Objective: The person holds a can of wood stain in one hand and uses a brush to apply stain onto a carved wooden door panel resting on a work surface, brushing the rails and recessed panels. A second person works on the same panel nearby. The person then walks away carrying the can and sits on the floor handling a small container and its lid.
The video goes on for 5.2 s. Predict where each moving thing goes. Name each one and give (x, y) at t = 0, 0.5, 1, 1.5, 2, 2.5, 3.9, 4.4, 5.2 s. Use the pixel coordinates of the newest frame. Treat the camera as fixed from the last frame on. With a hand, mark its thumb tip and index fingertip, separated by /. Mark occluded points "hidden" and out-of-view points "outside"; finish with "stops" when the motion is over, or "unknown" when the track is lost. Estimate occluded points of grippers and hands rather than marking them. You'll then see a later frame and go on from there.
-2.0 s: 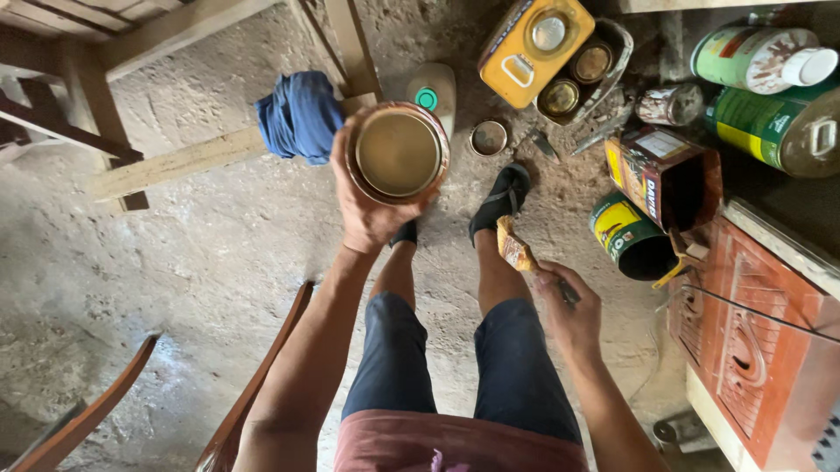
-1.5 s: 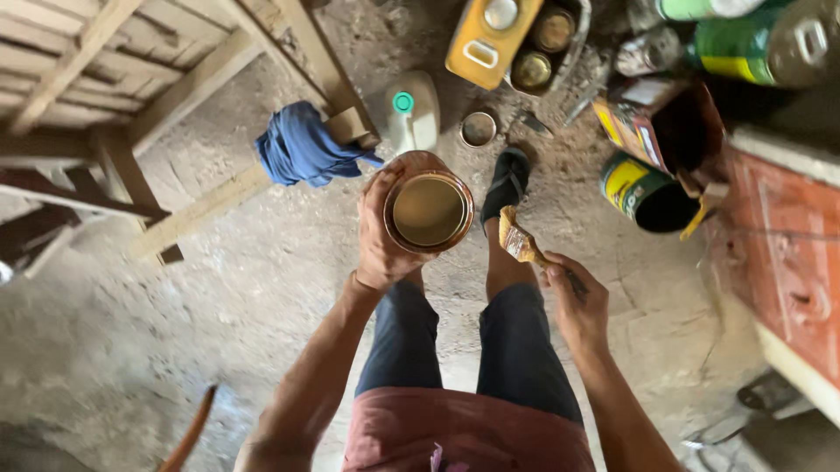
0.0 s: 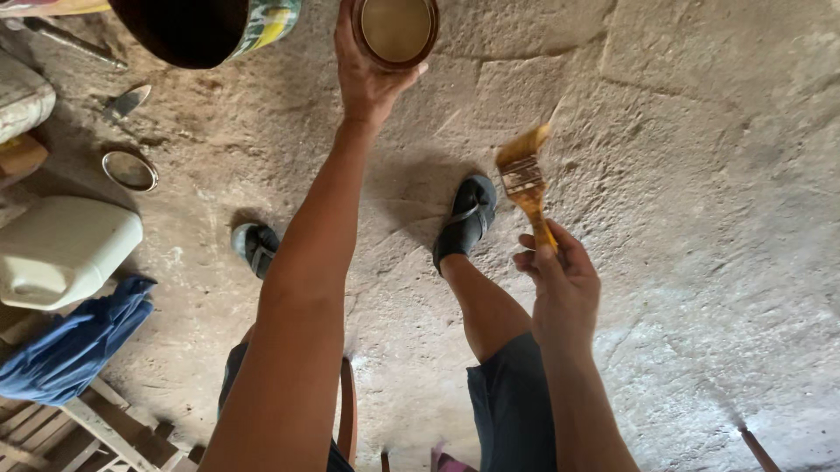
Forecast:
small round stain can: (395, 30) (394, 13) (394, 13) (394, 13) (394, 13) (394, 13) (394, 13) (394, 13) (402, 28)
stained paintbrush with yellow and black handle: (528, 187) (499, 181) (349, 375) (365, 237) (329, 102) (452, 57) (502, 65) (475, 61) (489, 63)
round metal can lid: (129, 170) (129, 170) (129, 170) (129, 170) (129, 170) (129, 170) (397, 15) (400, 4) (396, 23)
left hand: (465, 28)/outside (413, 107)/outside outside (363, 309)/(349, 267) (368, 193)/(356, 149) (127, 120)/(53, 94) (417, 39)/outside (410, 46)/outside (416, 31)/outside
right hand: (545, 248)/(547, 224) (514, 240)/(512, 221) (384, 453)/(383, 423) (375, 219)/(389, 213) (330, 95)/(355, 82) (481, 56)/(491, 48) (527, 33)/(538, 37) (499, 20)/(511, 31) (517, 36)/(529, 36)

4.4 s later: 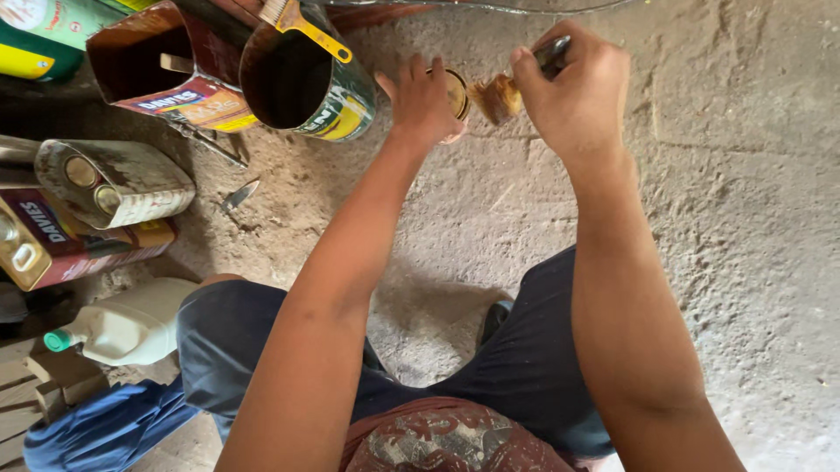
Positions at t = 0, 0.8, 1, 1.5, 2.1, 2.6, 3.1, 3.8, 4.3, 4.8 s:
small round stain can: (453, 105) (452, 114) (412, 137) (181, 224) (199, 256) (189, 258) stops
stained paintbrush with yellow and black handle: (509, 92) (524, 96) (517, 96) (487, 110) (424, 116) (132, 236) (197, 270) hidden hidden (178, 268)
round metal can lid: (449, 96) (446, 109) (394, 128) (154, 228) (182, 262) (157, 268) stops
left hand: (461, 132)/(437, 52) (465, 121)/(434, 52) (416, 166)/(380, 80) (212, 238)/(122, 193) (226, 270)/(160, 232) (161, 247)/(177, 231) (210, 279)/(215, 283) (422, 196)/(415, 200) (467, 219)/(472, 191) (394, 166)/(384, 156)
right hand: (525, 50)/(538, 58) (546, 65)/(557, 64) (542, 70)/(551, 64) (492, 84)/(507, 87) (454, 91)/(468, 90) (153, 256)/(148, 239) (324, 221)/(312, 197) (447, 201)/(467, 197) (432, 235)/(435, 212) (403, 214)/(401, 167)

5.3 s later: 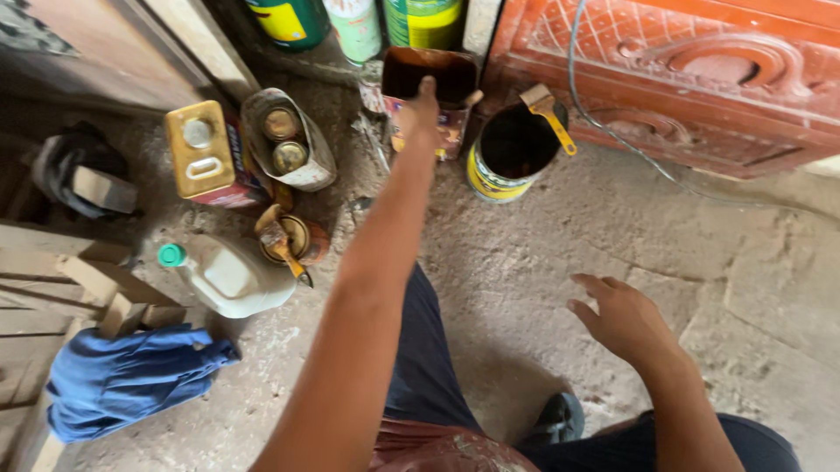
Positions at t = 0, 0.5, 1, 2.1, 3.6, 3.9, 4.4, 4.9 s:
cut-open rectangular Davies tin: (429, 98) (417, 110) (426, 158) (535, 246) (583, 237) (580, 234) (574, 232) (570, 231)
wooden stick handle: (472, 98) (456, 136) (455, 203) (597, 278) hidden hidden hidden hidden
left hand: (428, 79)/(421, 98) (409, 120)/(401, 110) (410, 173)/(405, 161) (515, 261)/(514, 261) (555, 248)/(549, 259) (551, 247)/(551, 255) (542, 247)/(542, 256) (541, 246)/(542, 246)
right hand: (572, 304)/(577, 276) (578, 309)/(582, 282) (564, 296)/(566, 270) (570, 268)/(577, 262) (548, 271)/(551, 266) (554, 277)/(557, 272) stops

